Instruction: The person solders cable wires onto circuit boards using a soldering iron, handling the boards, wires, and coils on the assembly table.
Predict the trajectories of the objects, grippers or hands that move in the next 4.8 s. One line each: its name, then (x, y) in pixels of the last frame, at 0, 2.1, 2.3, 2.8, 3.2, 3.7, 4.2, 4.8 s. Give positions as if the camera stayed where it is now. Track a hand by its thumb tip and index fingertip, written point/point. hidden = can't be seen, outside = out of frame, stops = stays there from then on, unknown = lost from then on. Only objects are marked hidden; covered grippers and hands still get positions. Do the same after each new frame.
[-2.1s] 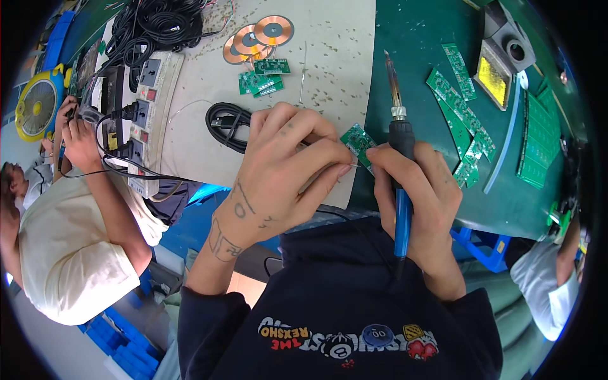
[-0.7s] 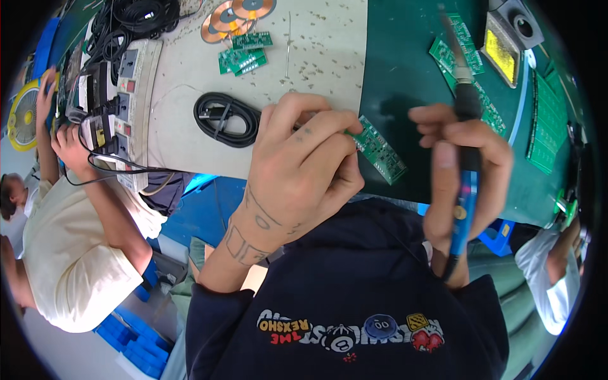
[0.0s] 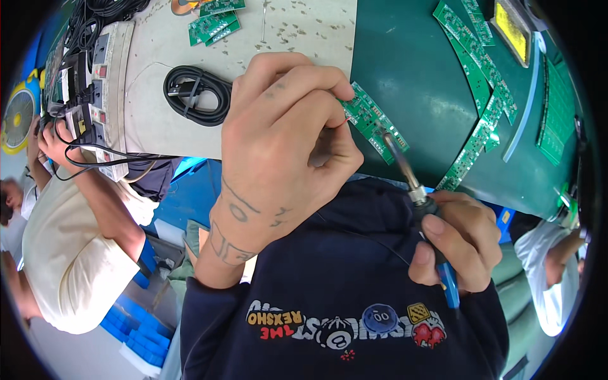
blue and black soldering iron: (427, 213) (463, 151) (404, 95) (402, 84) (404, 88) (408, 101) (419, 95) (440, 104)
small green circuit board: (374, 123) (354, 116) (347, 115) (338, 98) (338, 97) (351, 105) (364, 106) (380, 128)
coiled black USB cable: (199, 95) (183, 97) (185, 98) (183, 101) (182, 100) (188, 102) (202, 103) (205, 106)
left hand: (324, 129)/(336, 128) (309, 123)/(314, 123) (310, 129)/(315, 124) (311, 128)/(317, 121) (309, 130)/(318, 124) (321, 138)/(330, 130) (337, 135)/(343, 128) (335, 140)/(345, 137)
right hand: (418, 241)/(421, 221) (438, 180)/(469, 111) (359, 138)/(361, 89) (342, 122)/(350, 104) (341, 126)/(352, 105) (354, 142)/(357, 130) (377, 145)/(378, 128) (394, 155)/(396, 137)

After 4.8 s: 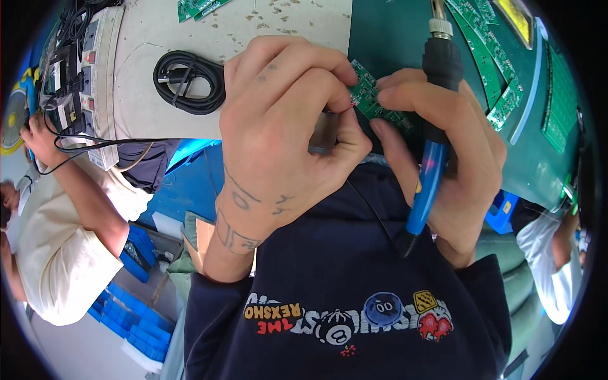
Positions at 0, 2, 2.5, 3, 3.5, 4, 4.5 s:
blue and black soldering iron: (442, 76) hidden (424, 191) (423, 188) (495, 137) (424, 92) (412, 83)
small green circuit board: (378, 101) (374, 99) (376, 100) (378, 102) (380, 104) (362, 92) (352, 93)

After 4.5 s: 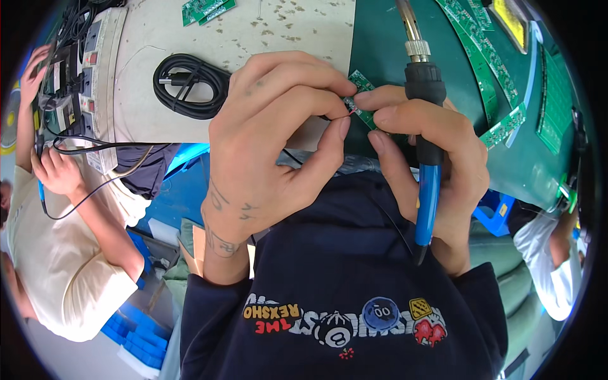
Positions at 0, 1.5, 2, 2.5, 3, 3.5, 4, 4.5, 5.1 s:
blue and black soldering iron: (426, 95) (484, 149) (450, 196) (445, 194) (443, 194) (440, 199) (515, 143) (492, 134) (493, 138)
small green circuit board: (368, 103) (398, 120) (397, 117) (398, 119) (394, 117) (396, 118) (395, 120) (391, 120) (421, 60)
coiled black USB cable: (192, 85) (209, 93) (207, 94) (210, 97) (206, 96) (209, 96) (210, 97) (211, 103) (201, 98)
left hand: (330, 127)/(341, 120) (356, 132)/(368, 132) (350, 133)/(361, 133) (350, 134)/(363, 132) (348, 133)/(360, 131) (351, 133)/(364, 134) (347, 131)/(363, 131) (351, 128)/(362, 125) (315, 130)/(322, 114)
right hand: (376, 140)/(384, 119) (469, 207)/(474, 149) (447, 227)/(453, 184) (440, 229)/(441, 190) (435, 222)/(435, 191) (429, 224)/(432, 195) (504, 174)/(522, 125) (479, 154)/(498, 113) (480, 158)/(500, 119)

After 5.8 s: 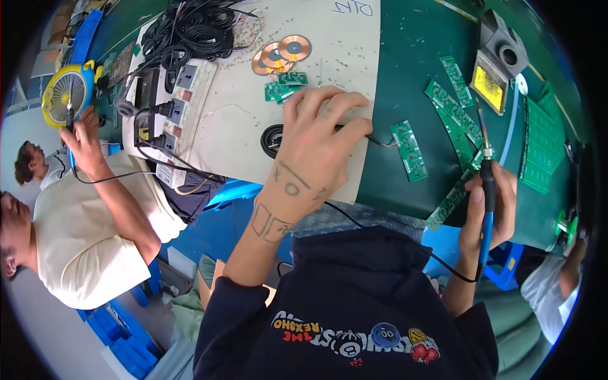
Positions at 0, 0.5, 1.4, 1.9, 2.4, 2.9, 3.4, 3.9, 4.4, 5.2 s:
blue and black soldering iron: (487, 176) (475, 181) (470, 153) (476, 148) (485, 151) (461, 142) (460, 162) (457, 200) (451, 176) (453, 187)
short black cable with four colored wires: hidden hidden (171, 33) (350, 184) (395, 195) (416, 167) (412, 184) (415, 202) (411, 191) (406, 204)
left hand: (351, 136)/(357, 137) (306, 105)/(310, 95) (186, 44)/(179, 31) (362, 200)/(318, 158) (391, 210)/(375, 178) (409, 187)/(397, 157) (406, 197)/(396, 174) (407, 213)/(404, 197) (405, 202)/(405, 182) (391, 215)/(401, 202)
right hand: (474, 188)/(488, 162) (462, 194)/(477, 168) (459, 159)/(472, 132) (461, 159)/(475, 131) (461, 168)/(475, 145) (428, 170)/(433, 155) (421, 195)/(428, 185) (423, 220)/(430, 209) (421, 201)/(423, 185) (418, 206)/(423, 189)

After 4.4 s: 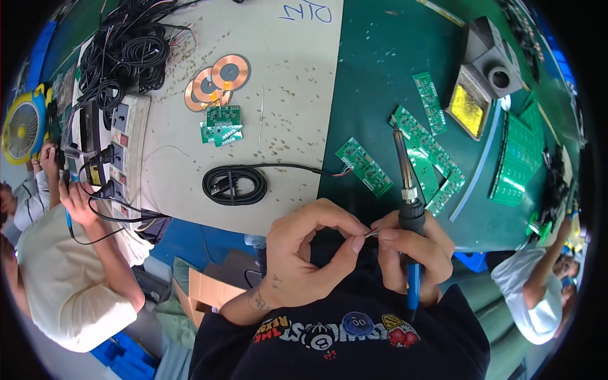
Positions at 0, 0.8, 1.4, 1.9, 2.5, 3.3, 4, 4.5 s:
blue and black soldering iron: (411, 218) (413, 227) (400, 234) (411, 235) (419, 240) (415, 219) (440, 225) (448, 207)
short black cable with four colored wires: (366, 235) (362, 243) (354, 248) (366, 257) (364, 251) (356, 249) (355, 270) (356, 205)
left hand: (360, 244)/(359, 228) (348, 249)/(357, 240) (341, 256)/(345, 249) (352, 261)/(361, 256) (352, 258)/(359, 251) (349, 256)/(350, 250) (350, 270)/(350, 271) (337, 209)/(346, 209)
right hand: (378, 239)/(378, 235) (375, 242)/(379, 236) (366, 251)/(364, 248) (379, 252)/(383, 249) (380, 256)/(388, 258) (372, 246)/(396, 247) (395, 249)/(418, 249) (412, 222)/(422, 207)

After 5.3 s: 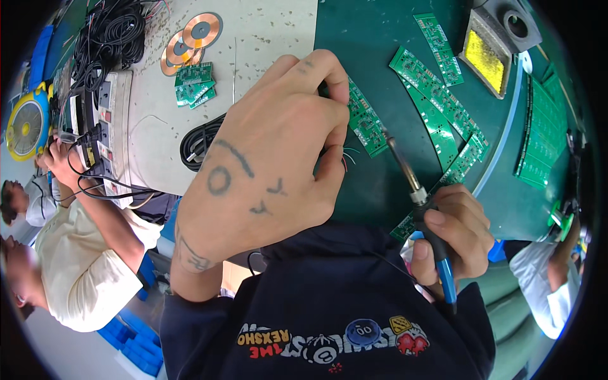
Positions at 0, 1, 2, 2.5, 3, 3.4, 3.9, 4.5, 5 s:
blue and black soldering iron: (427, 217) (411, 209) (440, 211) (448, 201) (446, 199) (447, 198) (460, 199) (422, 237) (415, 235)
small green circuit board: (362, 118) (367, 116) (366, 117) (367, 109) (368, 121) (374, 133) (378, 144) stops
short black cable with four colored wires: (344, 154) (347, 152) (346, 150) (354, 142) (360, 158) (359, 162) (366, 179) (356, 170) (356, 172)
left hand: (319, 152)/(326, 154) (321, 149)/(324, 153) (318, 147)/(321, 145) (336, 146)/(349, 138) (338, 158)/(351, 155) (337, 154)/(347, 157) (346, 178)/(353, 177) (337, 171)/(341, 172) (339, 168)/(339, 171)
right hand: (414, 239)/(419, 213) (399, 227)/(396, 208) (425, 239)/(435, 210) (435, 224)/(457, 192) (434, 221)/(455, 189) (434, 221)/(456, 187) (449, 229)/(472, 186) (418, 256)/(424, 230) (407, 251)/(408, 230)

